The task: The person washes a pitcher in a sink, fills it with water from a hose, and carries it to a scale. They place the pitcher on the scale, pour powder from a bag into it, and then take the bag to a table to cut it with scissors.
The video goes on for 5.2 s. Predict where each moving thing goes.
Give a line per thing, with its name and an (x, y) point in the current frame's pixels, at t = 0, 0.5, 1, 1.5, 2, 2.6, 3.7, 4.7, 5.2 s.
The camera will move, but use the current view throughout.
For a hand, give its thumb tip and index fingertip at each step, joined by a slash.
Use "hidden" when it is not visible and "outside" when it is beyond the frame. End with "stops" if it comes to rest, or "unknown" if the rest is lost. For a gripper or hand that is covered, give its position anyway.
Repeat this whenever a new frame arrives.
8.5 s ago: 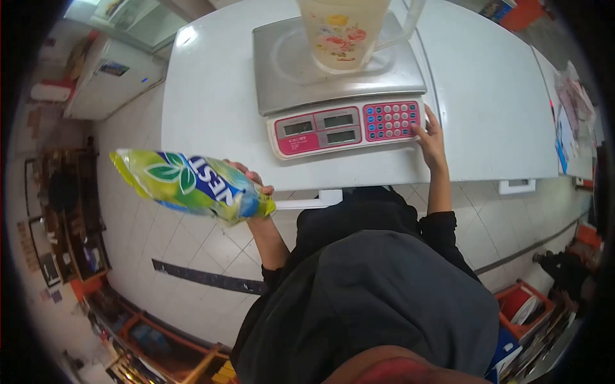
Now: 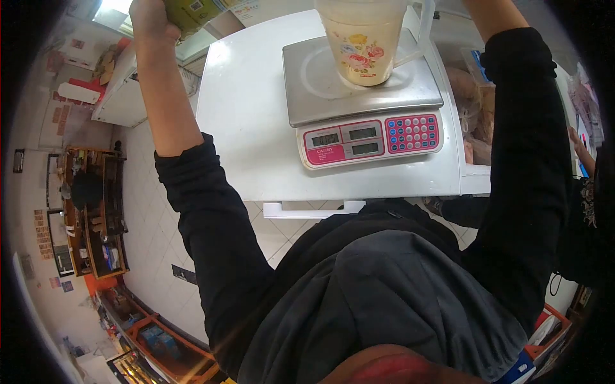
green and blue Nestea powder bag: hidden hidden hidden outside (211, 19) (221, 24) outside (212, 12) (226, 34)

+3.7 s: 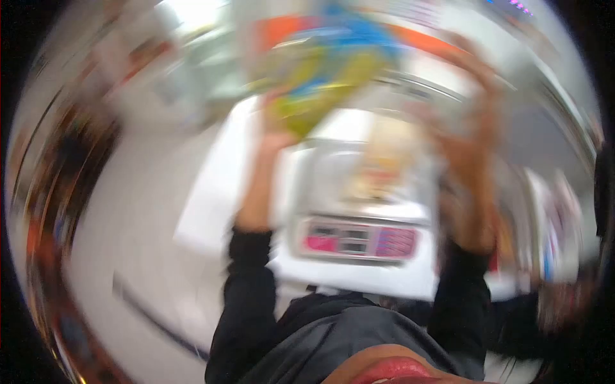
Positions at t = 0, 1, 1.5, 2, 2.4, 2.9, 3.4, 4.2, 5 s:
green and blue Nestea powder bag: (325, 67) (295, 93) (291, 114) (311, 103) (343, 83) (358, 89) (316, 68) (306, 92) (355, 109)
left hand: (283, 86)/(318, 87) (258, 96)/(275, 88) (274, 95)/(283, 86) (288, 91)/(294, 84) (306, 60)/(307, 58) (325, 62)/(319, 52) (269, 78)/(275, 71) (282, 72)/(288, 67) (344, 59)/(340, 57)
right hand: (419, 117)/(431, 74) (494, 124)/(514, 100) (492, 133)/(508, 112) (497, 133)/(509, 107) (454, 83)/(462, 49) (416, 94)/(436, 55) (473, 155)/(498, 129) (557, 282)/(567, 253) (427, 82)/(453, 47)

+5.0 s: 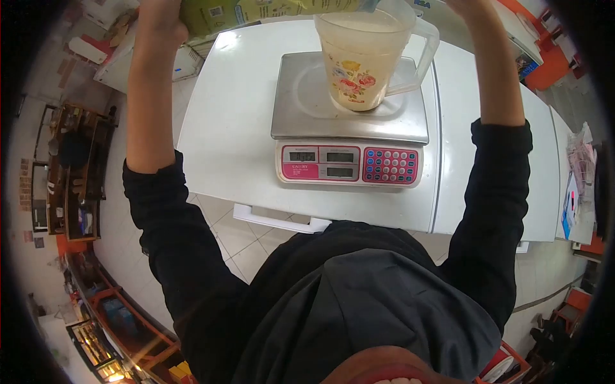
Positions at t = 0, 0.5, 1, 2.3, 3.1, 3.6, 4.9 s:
green and blue Nestea powder bag: (269, 8) (231, 31) (208, 48) outside outside outside hidden

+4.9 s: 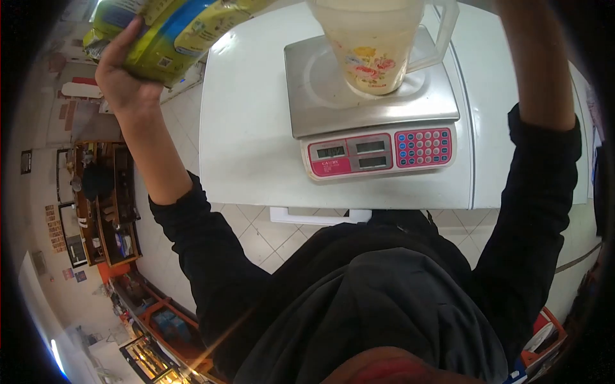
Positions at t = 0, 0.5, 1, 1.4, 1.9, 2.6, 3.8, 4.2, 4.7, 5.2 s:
green and blue Nestea powder bag: hidden hidden hidden (184, 51) (182, 19) (195, 53) (194, 59) (175, 50) (186, 20) (176, 50)

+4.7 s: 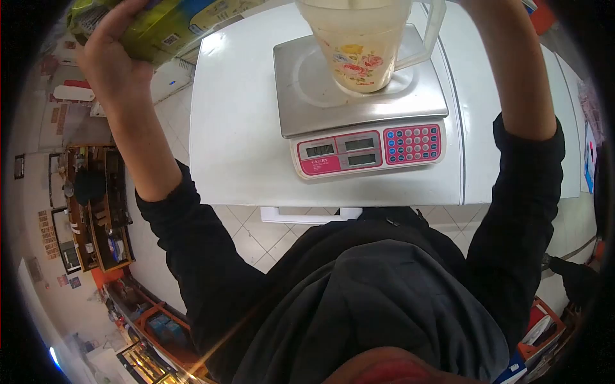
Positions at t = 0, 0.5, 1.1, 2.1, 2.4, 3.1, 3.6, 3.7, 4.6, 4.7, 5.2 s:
green and blue Nestea powder bag: (178, 19) (167, 50) (162, 47) (171, 52) (170, 34) (165, 58) (177, 50) (181, 38) (175, 43) (177, 44) (156, 32)
left hand: (123, 18)/(132, 1) (124, 40)/(132, 25) (110, 39)/(123, 18) (125, 47)/(132, 29) (119, 25)/(129, 8) (123, 49)/(132, 32) (130, 46)/(136, 31) (127, 30)/(130, 14) (132, 37)/(139, 23) (132, 39)/(139, 26) (109, 21)/(116, 4)

